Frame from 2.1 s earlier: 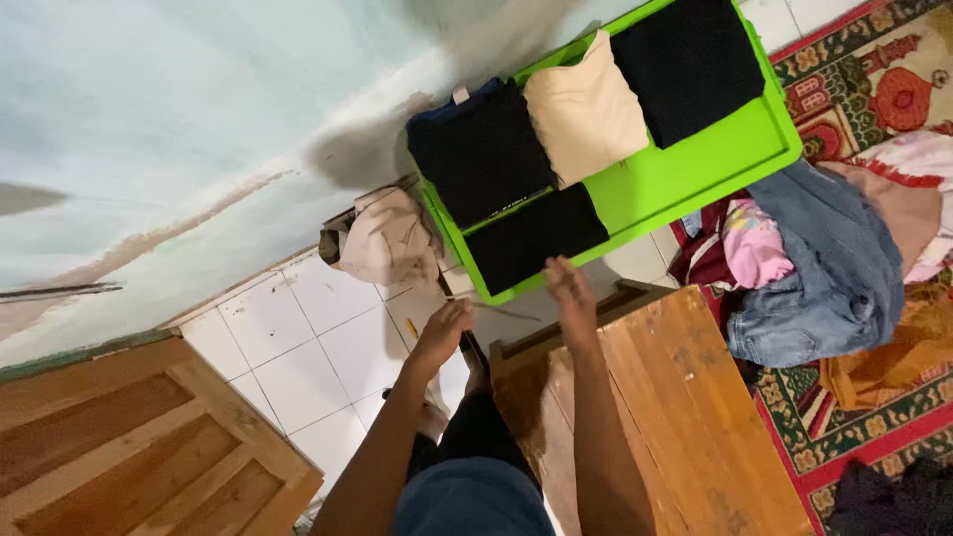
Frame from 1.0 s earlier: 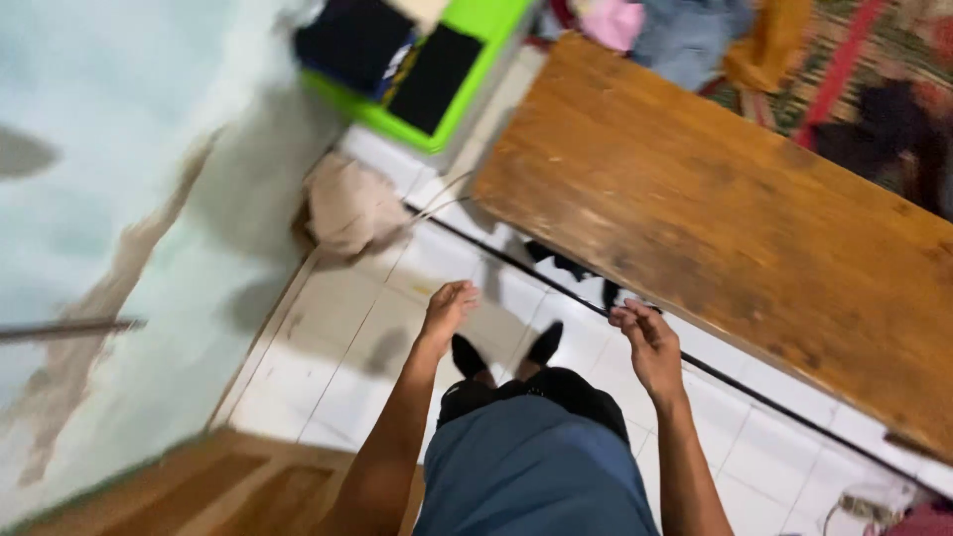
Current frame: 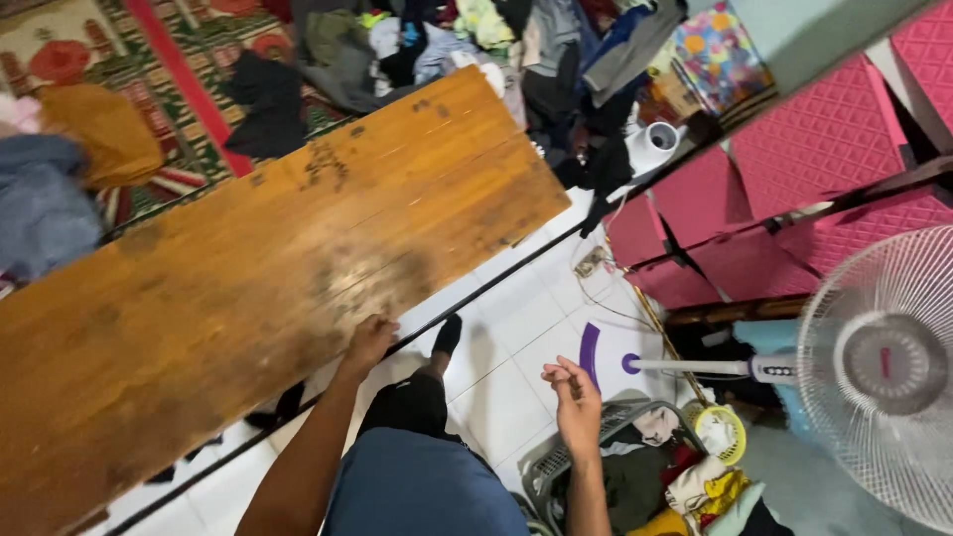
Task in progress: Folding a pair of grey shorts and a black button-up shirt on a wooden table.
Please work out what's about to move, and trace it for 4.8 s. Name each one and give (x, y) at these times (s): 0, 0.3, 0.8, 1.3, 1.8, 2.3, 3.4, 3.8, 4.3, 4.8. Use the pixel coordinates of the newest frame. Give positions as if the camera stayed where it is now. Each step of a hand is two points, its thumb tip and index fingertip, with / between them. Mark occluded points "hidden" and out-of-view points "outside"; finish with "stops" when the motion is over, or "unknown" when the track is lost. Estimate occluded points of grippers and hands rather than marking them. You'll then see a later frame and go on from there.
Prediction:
grey shorts: (551, 36) (551, 36) (551, 36) (551, 36) (508, 46) (581, 23) (490, 173) (391, 326) (234, 363) (167, 358)
left hand: (392, 323)/(396, 325) (458, 266)/(460, 277) (504, 201)/(505, 206) (537, 114)/(531, 114) (531, 171)/(524, 174) (547, 88)/(545, 100) (455, 232)/(435, 223) (344, 321)/(298, 327) (206, 377)/(159, 394) (211, 382)/(143, 390)
right hand: (560, 373)/(558, 358) (565, 339)/(562, 329) (593, 231)/(590, 226) (578, 79)/(572, 74) (512, 82)/(513, 89) (581, 81)/(577, 91) (526, 166)/(477, 151) (444, 265)/(440, 294) (285, 338)/(271, 329) (180, 326)/(161, 336)

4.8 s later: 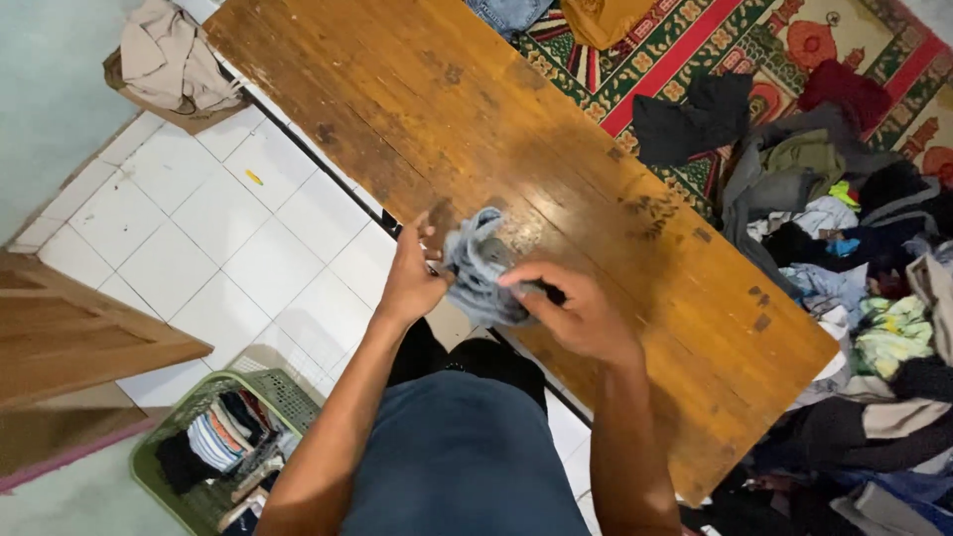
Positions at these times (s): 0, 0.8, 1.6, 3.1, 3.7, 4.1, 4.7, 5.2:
grey shorts: (481, 271) (570, 157) (581, 131) (565, 173) (568, 216) (567, 219) (651, 274) (594, 186)
left hand: (450, 274)/(429, 218) (514, 84)/(512, 92) (515, 178)/(498, 161) (521, 47)/(519, 46) (483, 193)/(494, 166) (559, 228)/(568, 203) (561, 130)/(573, 148) (610, 263)/(612, 236)
right hand: (524, 294)/(511, 283) (687, 182)/(700, 144) (640, 260)/(650, 270) (627, 241)/(636, 219) (695, 308)/(709, 299) (593, 320)/(592, 307) (814, 532)/(834, 532) (596, 264)/(599, 250)

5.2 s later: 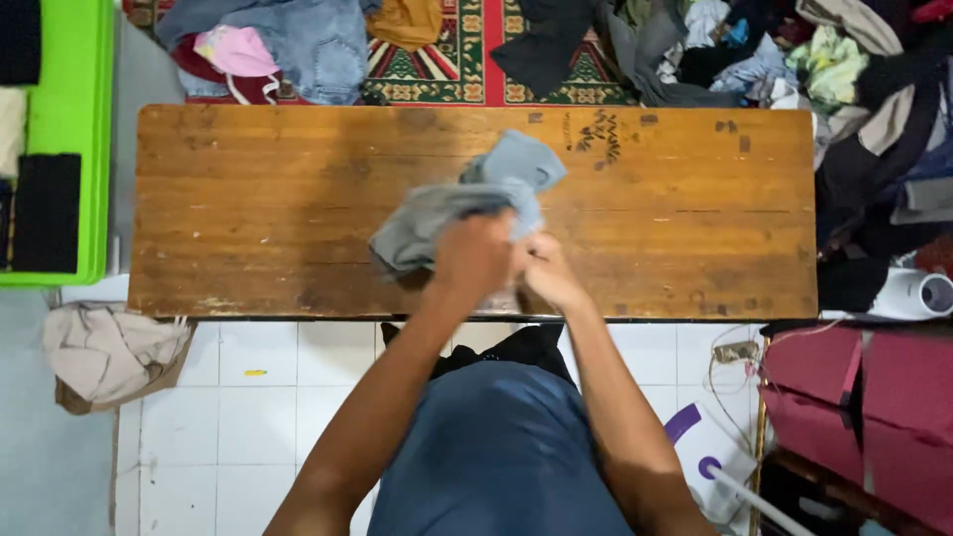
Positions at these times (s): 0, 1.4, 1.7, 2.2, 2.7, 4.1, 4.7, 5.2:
grey shorts: (462, 208) (465, 193) (470, 157) (465, 199) (469, 212) (419, 224) (446, 202) (450, 210)
left hand: (525, 250)/(508, 229) (312, 147)/(328, 163) (497, 251)/(496, 218) (472, 324)/(470, 304) (388, 223)/(367, 191) (515, 325)/(487, 316) (442, 265)/(424, 259) (414, 255)/(405, 255)
right hand: (518, 250)/(511, 238) (736, 216)/(734, 226) (591, 226)/(583, 227) (533, 267)/(535, 256) (581, 179)/(577, 166) (538, 174)/(539, 172) (533, 253)/(552, 249) (532, 238)/(538, 228)

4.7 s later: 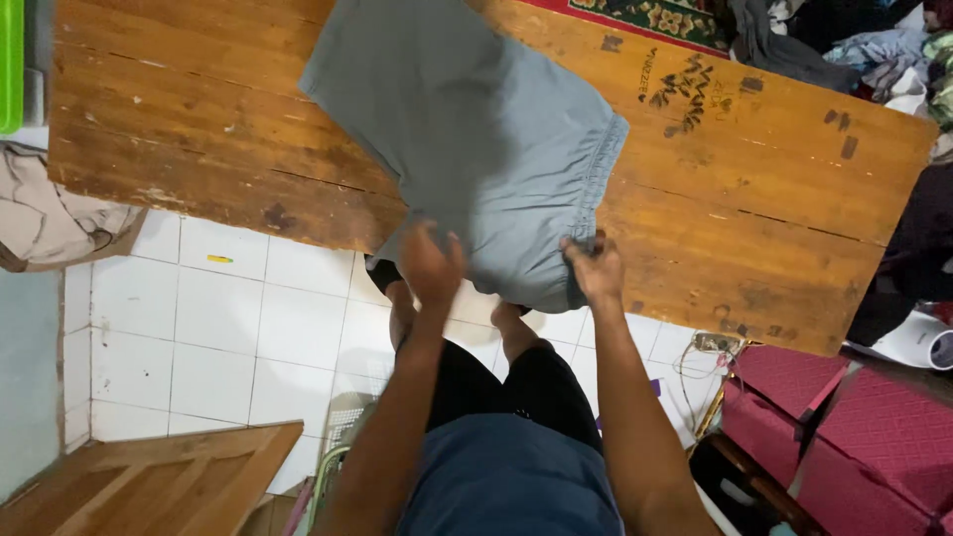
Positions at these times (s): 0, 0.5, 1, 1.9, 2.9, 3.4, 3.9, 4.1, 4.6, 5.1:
grey shorts: (476, 156) (479, 166) (429, 243) (386, 175) (484, 179) (482, 184) (480, 197) (466, 202) (462, 191) (480, 206)
left hand: (454, 237)/(433, 225) (423, 213)/(410, 209) (341, 256)/(329, 232) (339, 283)/(331, 269) (360, 239)/(336, 217) (320, 216)/(310, 200) (329, 220)/(314, 207) (313, 235)/(297, 221) (401, 286)/(408, 266) (323, 227)/(309, 217)
right hand: (564, 246)/(586, 245) (568, 228)/(578, 215) (575, 243)/(590, 182) (558, 264)/(545, 247) (562, 279)/(580, 260) (449, 298)/(460, 286) (440, 318)/(443, 310) (423, 324)/(431, 309) (409, 230)/(420, 233) (533, 249)/(530, 252)

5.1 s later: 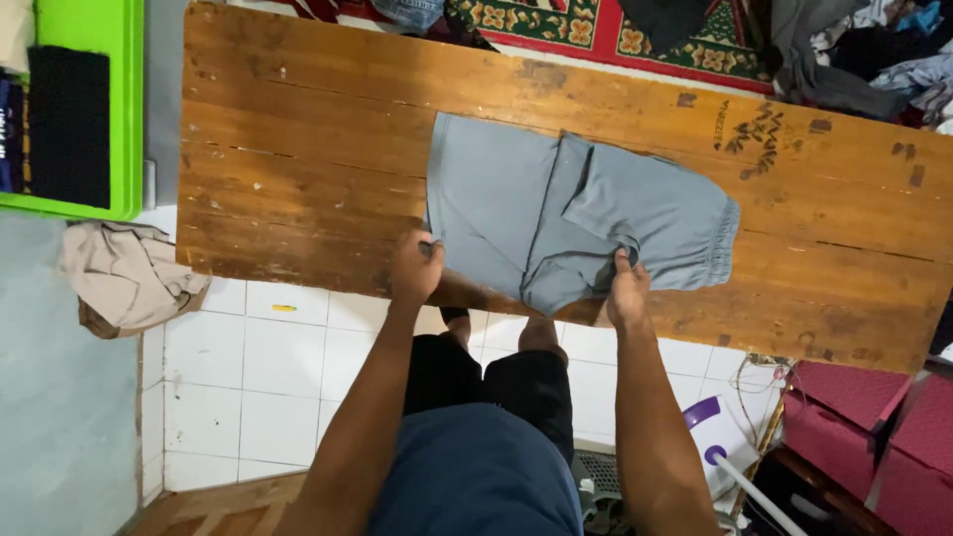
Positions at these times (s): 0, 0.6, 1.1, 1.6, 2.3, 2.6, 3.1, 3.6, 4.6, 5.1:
left hand: (438, 245)/(427, 236) (430, 254)/(410, 254) (458, 147)/(432, 118) (516, 191)/(523, 203) (451, 232)/(423, 205) (439, 226)/(426, 207) (447, 230)/(436, 228) (429, 263)/(421, 261) (503, 308)/(504, 272) (531, 276)/(532, 273)
right hand: (623, 251)/(616, 254) (697, 243)/(692, 260) (677, 256)/(673, 280) (564, 246)/(563, 266) (573, 309)/(581, 286) (519, 312)/(532, 283) (529, 301)/(528, 292) (531, 303)/(536, 291) (625, 305)/(627, 282) (621, 280)/(622, 272)

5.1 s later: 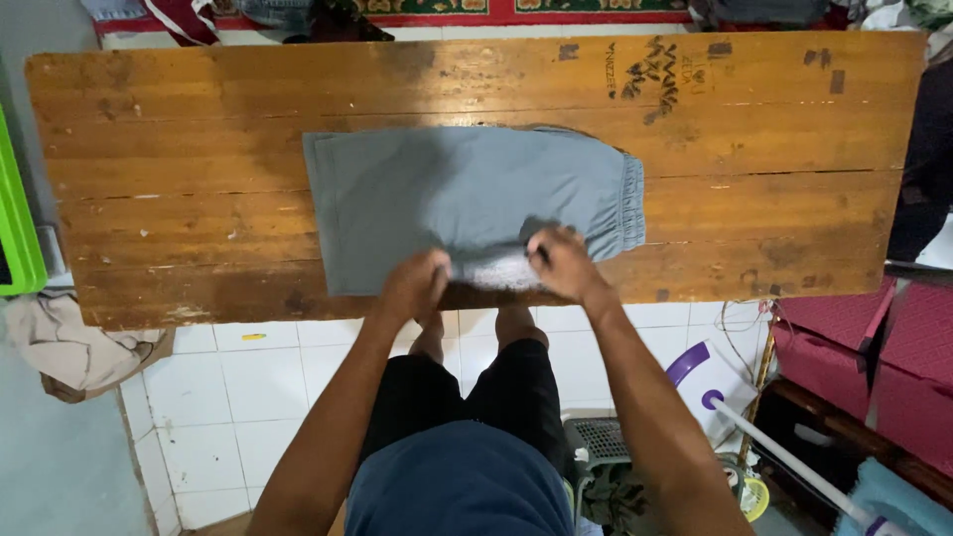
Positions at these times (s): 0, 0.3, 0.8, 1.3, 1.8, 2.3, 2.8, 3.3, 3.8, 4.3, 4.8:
grey shorts: (471, 201) (476, 192) (469, 192) (480, 191) (474, 198) (475, 201) (473, 199) (477, 194) (477, 196) (481, 201) (487, 213)
left hand: (443, 275)/(445, 270) (427, 263)/(403, 221) (356, 263)/(357, 251) (345, 259)/(346, 254) (344, 265)/(335, 249) (411, 298)/(391, 259) (405, 295)/(379, 251) (470, 286)/(448, 237) (500, 295)/(497, 240) (502, 305)/(496, 250) (518, 299)/(508, 262)
right hand: (536, 261)/(535, 253) (549, 244)/(552, 216) (558, 247)/(562, 231) (516, 239)/(519, 228) (554, 249)/(557, 233) (604, 260)/(621, 210) (589, 238)/(625, 190) (608, 225)/(622, 221) (616, 209)/(617, 213) (615, 222)/(638, 221) (621, 241)/(626, 233)

